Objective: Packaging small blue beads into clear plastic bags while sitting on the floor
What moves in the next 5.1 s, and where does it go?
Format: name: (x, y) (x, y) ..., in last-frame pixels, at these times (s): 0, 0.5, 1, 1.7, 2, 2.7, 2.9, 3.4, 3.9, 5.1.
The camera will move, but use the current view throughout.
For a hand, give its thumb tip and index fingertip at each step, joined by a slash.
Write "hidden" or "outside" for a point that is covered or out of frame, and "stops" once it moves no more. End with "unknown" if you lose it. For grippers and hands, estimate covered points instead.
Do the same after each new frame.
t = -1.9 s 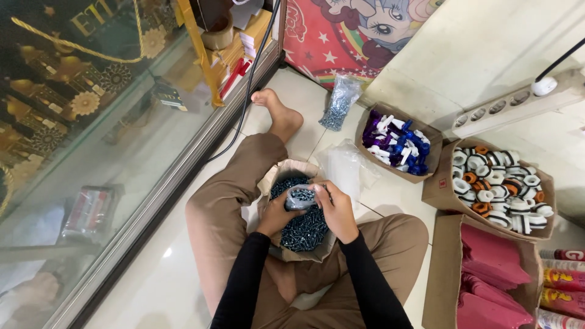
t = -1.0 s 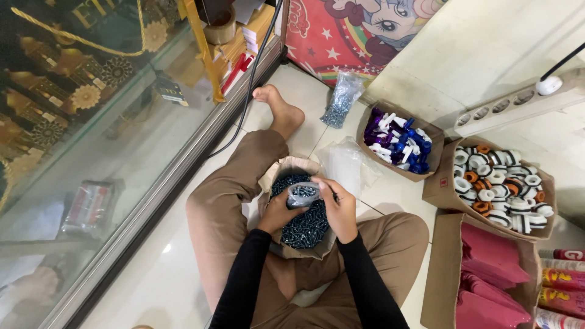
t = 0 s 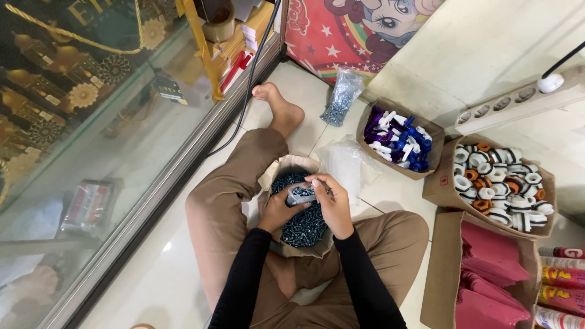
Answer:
right hand: (315, 180)/(306, 177) (314, 188)/(307, 183) (322, 198)/(315, 182) (309, 185)/(306, 179) (316, 186)/(314, 178) (305, 189)/(303, 174) (311, 188)/(309, 175) (321, 185)/(314, 172) (314, 205)/(310, 203) (290, 241)/(287, 228)

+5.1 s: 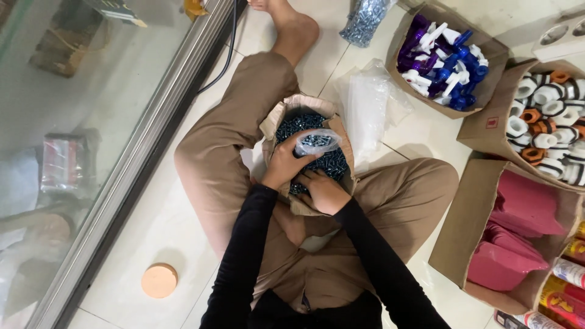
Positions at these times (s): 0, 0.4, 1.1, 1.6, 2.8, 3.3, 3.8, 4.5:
right hand: (298, 196)/(294, 180) (303, 197)/(300, 182) (322, 175)/(313, 172) (339, 150)/(337, 138) (314, 156)/(311, 144) (347, 152)/(338, 136) (341, 146)/(325, 138) (343, 148)/(337, 141)

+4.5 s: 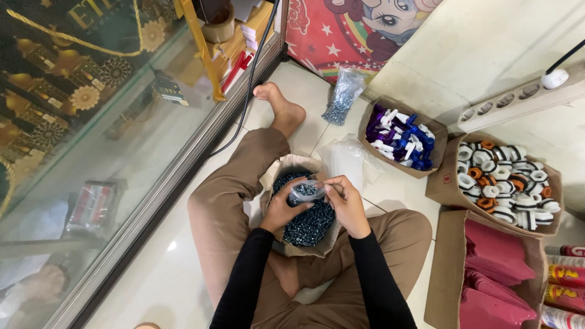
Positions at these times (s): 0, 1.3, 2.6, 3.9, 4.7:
right hand: (327, 188)/(322, 182) (330, 189)/(322, 185) (328, 182)/(318, 188) (312, 187)/(315, 168) (313, 185)/(304, 167)

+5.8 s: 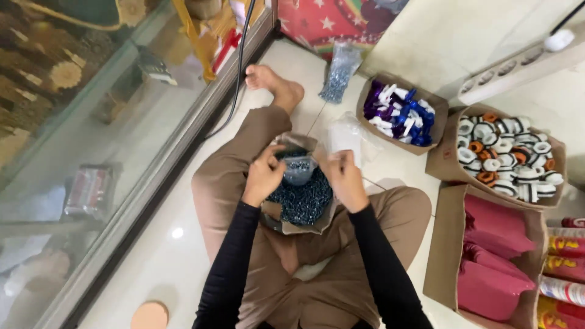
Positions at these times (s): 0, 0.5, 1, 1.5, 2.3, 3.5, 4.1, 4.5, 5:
left hand: (282, 165)/(285, 150) (298, 182)/(290, 152) (301, 181)/(294, 150) (302, 182)/(295, 154) (300, 184)/(294, 159) (306, 179)/(298, 157) stops
right hand: (333, 159)/(332, 158) (305, 207)/(301, 202) (300, 221)/(296, 208) (299, 221)/(296, 214) (312, 191)/(304, 188) (323, 160)/(320, 154) (333, 170)/(324, 161) (317, 197)/(307, 197) (323, 175)/(311, 170)

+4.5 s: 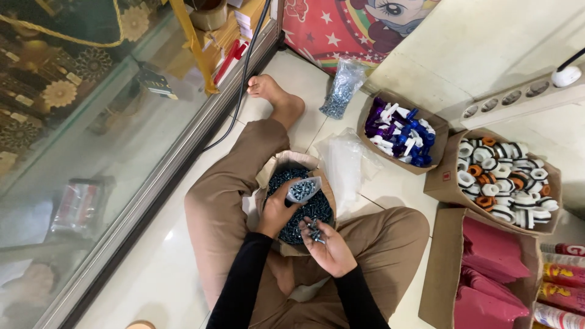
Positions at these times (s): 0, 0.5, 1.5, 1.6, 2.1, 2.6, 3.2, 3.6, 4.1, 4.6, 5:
right hand: (318, 221)/(307, 221) (326, 204)/(313, 197) (308, 225)/(306, 232) (314, 223)/(304, 223) (300, 189)/(297, 176) (319, 217)/(311, 213) (306, 192)/(299, 180) (321, 198)/(310, 190) (319, 200)/(324, 198) (318, 192)/(318, 185) (336, 202)/(322, 204)

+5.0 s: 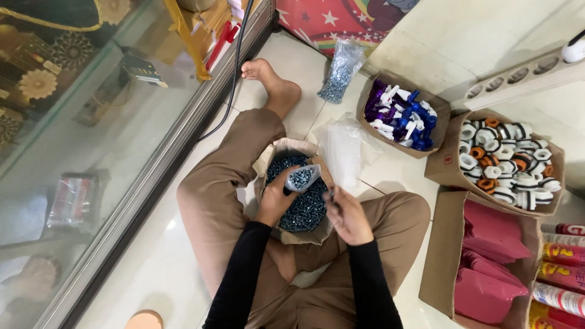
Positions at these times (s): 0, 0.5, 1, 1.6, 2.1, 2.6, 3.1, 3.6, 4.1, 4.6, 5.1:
left hand: (306, 191)/(299, 166) (306, 191)/(299, 167) (306, 192)/(300, 168) (308, 192)/(300, 168) (307, 193)/(299, 167) (304, 191)/(299, 168) (303, 188)/(299, 165) (303, 189)/(300, 166) (308, 191)/(300, 167) (309, 193)/(297, 169) (296, 172)/(296, 165)
right hand: (339, 188)/(324, 191) (325, 170)/(322, 176) (336, 199)/(328, 181) (321, 180)/(325, 162) (326, 176)/(328, 159) (325, 173)/(327, 149) (300, 222)/(293, 216) (299, 229)/(297, 221) (319, 197)/(318, 184) (314, 173)/(316, 168) (312, 178)/(319, 164)

